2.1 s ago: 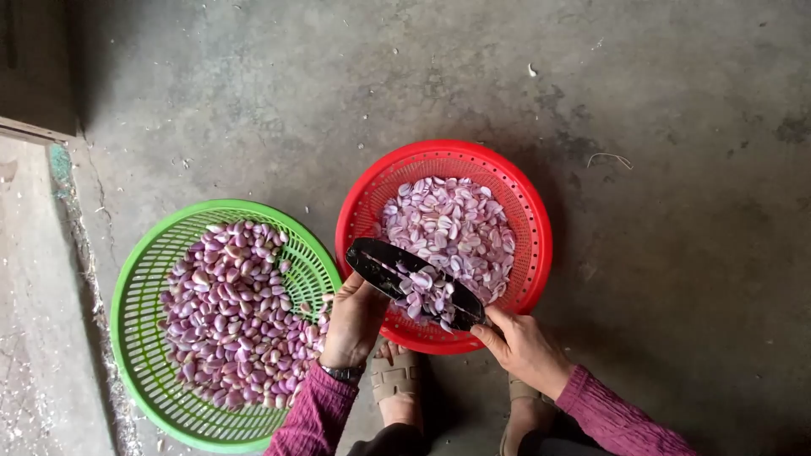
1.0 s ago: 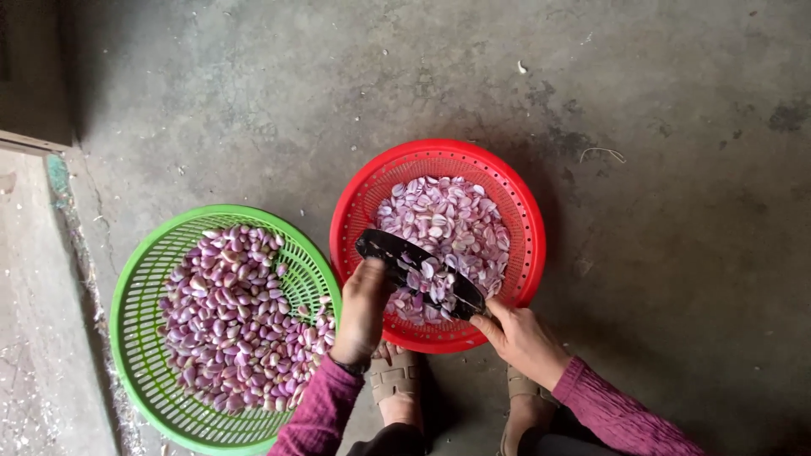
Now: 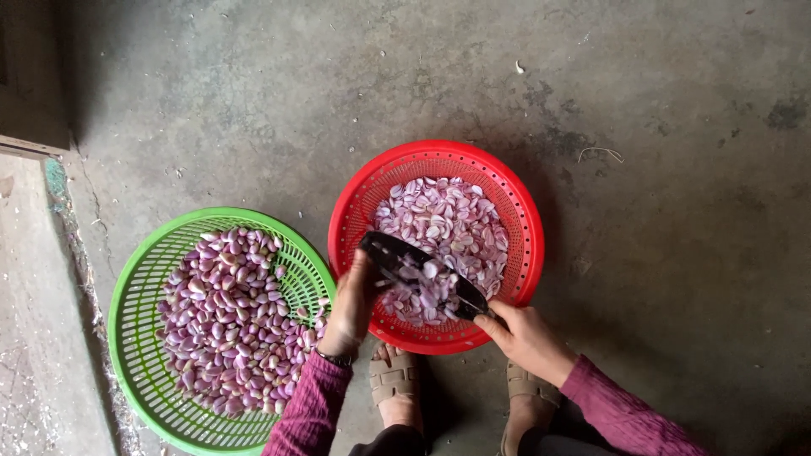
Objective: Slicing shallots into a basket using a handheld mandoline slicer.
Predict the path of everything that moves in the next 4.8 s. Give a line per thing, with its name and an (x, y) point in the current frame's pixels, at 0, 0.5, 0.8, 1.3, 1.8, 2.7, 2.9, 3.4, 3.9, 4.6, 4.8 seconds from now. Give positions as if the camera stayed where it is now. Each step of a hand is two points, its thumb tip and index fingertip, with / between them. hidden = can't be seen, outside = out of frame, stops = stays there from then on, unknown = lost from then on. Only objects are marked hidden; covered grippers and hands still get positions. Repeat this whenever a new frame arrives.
black handheld slicer: (424, 272) (450, 246) (445, 254) (430, 264) (421, 272) (424, 279) (424, 282) (434, 275) (426, 287) (415, 292) (417, 287)
left hand: (362, 254)/(383, 246) (373, 244)/(377, 229) (372, 247)/(378, 236) (388, 259)/(389, 252) (378, 257)/(393, 235) (382, 265)/(384, 247) (383, 269)/(382, 253) (283, 287)/(291, 298) (304, 289)/(302, 282) (378, 277)/(380, 269) (383, 278)/(386, 263)
right hand: (478, 320)/(483, 323) (493, 302)/(489, 322) (489, 306)/(494, 326) (482, 320)/(491, 329) (476, 321)/(494, 324) (477, 324)/(501, 328) (477, 326)/(501, 329) (486, 324)/(494, 345) (479, 334)/(493, 339) stops

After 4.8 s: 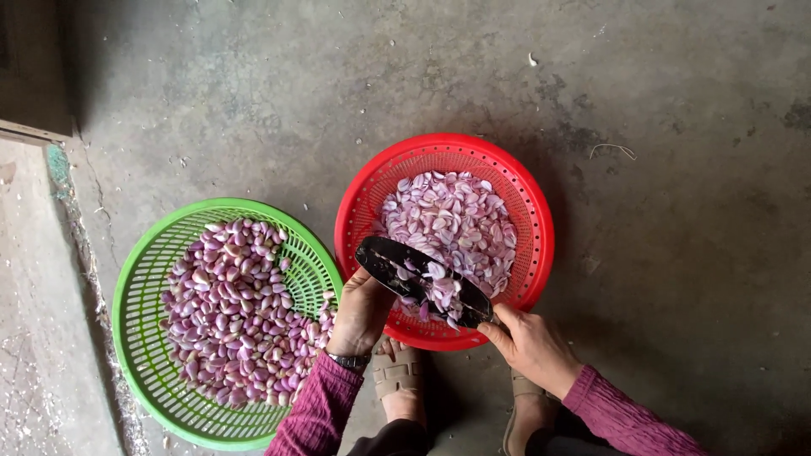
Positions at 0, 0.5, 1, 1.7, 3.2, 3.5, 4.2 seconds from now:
left hand: (391, 272)/(394, 257) (402, 290)/(404, 292) (385, 259)/(399, 250) (389, 271)/(384, 256) (385, 271)/(385, 259) (369, 260)/(387, 245) (387, 270)/(389, 252)

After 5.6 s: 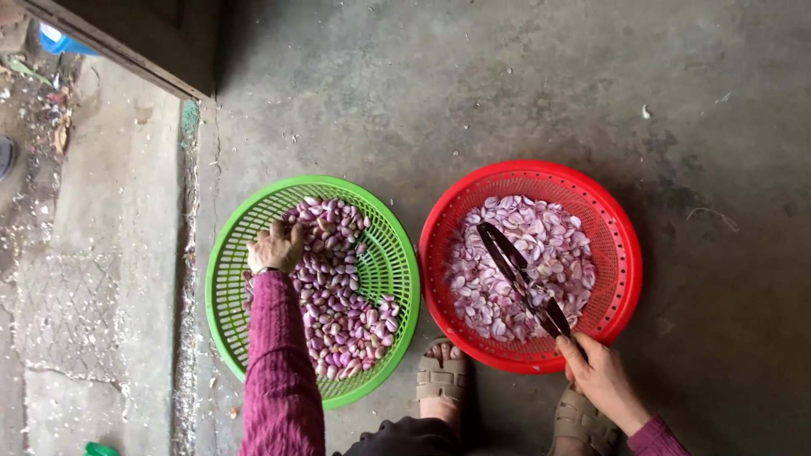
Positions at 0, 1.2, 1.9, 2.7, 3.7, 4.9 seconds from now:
black handheld slicer: (520, 277) (594, 278) (562, 299) (519, 295) (514, 301) (540, 292)
left hand: (298, 225)/(280, 229) (406, 279)/(417, 269) (297, 280)/(295, 259) (489, 288)/(496, 283) (479, 277)/(476, 259) (430, 281)/(437, 268)
right hand: (561, 340)/(563, 364) (623, 338)/(613, 357) (618, 360)/(617, 387) (568, 361)/(583, 364) (559, 365)/(579, 368) (581, 365)/(565, 391)

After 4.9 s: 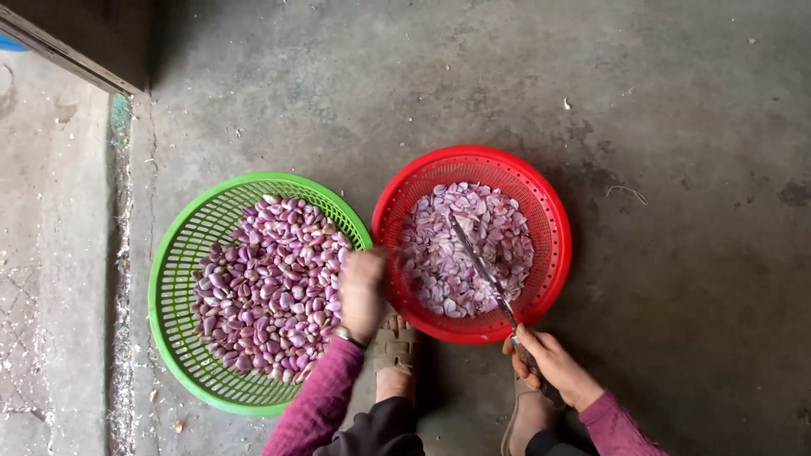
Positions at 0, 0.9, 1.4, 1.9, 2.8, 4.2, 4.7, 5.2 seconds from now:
black handheld slicer: (480, 265) (438, 277) (453, 261) (451, 271) (478, 271) (437, 283) (450, 263) (451, 269)
left hand: (378, 262)/(384, 248) (411, 273)/(420, 260) (419, 285)/(420, 280) (422, 257)/(426, 245) (408, 279)/(424, 259) (413, 264)/(418, 259) (426, 277)/(426, 276) (418, 259)/(419, 260)
right hand: (518, 327)/(506, 353) (487, 329)/(508, 330) (496, 319)/(511, 326) (497, 326)/(518, 333) (513, 324)/(506, 352) (488, 334)/(515, 339) (494, 321)/(507, 328) (495, 324)/(516, 331)

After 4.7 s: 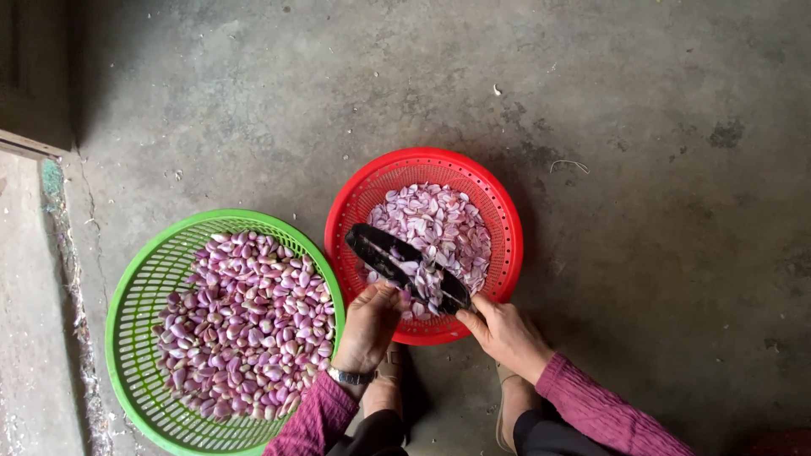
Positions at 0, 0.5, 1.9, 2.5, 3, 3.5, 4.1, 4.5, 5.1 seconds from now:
black handheld slicer: (409, 269) (412, 274) (411, 284) (430, 276) (416, 279) (400, 289) (403, 288) (411, 278) (411, 282)
left hand: (390, 286)/(391, 285) (376, 271)/(377, 271) (374, 270)/(370, 262) (283, 256)/(289, 249) (303, 261)/(299, 259) (377, 288)/(377, 275) (373, 281)/(381, 274) (378, 273)/(373, 258) (378, 274)/(379, 263)
right hand: (460, 317)/(476, 321) (463, 319)/(485, 322) (462, 325)/(487, 324) (478, 321)/(477, 349) (465, 325)/(472, 337) (454, 329)/(478, 330) (458, 329)/(481, 333) (462, 322)/(487, 326) (461, 324)/(486, 325)

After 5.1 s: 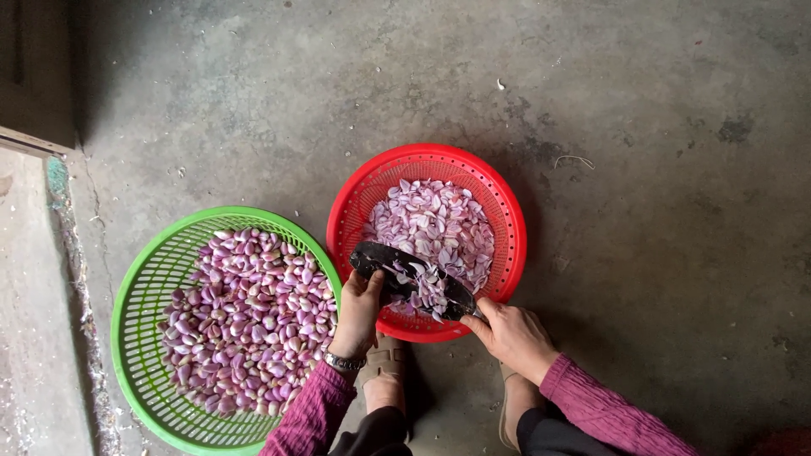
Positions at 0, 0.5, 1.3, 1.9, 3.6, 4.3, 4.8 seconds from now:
black handheld slicer: (413, 280) (423, 260) (439, 251) (442, 251) (419, 264) (415, 269) (417, 273)
left hand: (380, 272)/(380, 261) (423, 279)/(419, 250) (394, 275)/(396, 267) (271, 259)/(271, 248) (388, 259)/(394, 246) (388, 264)/(383, 250) (389, 268)/(390, 261)
right hand: (463, 322)/(488, 323) (471, 305)/(482, 289) (487, 303)/(495, 286) (487, 306)/(488, 314) (473, 309)/(475, 274) stops

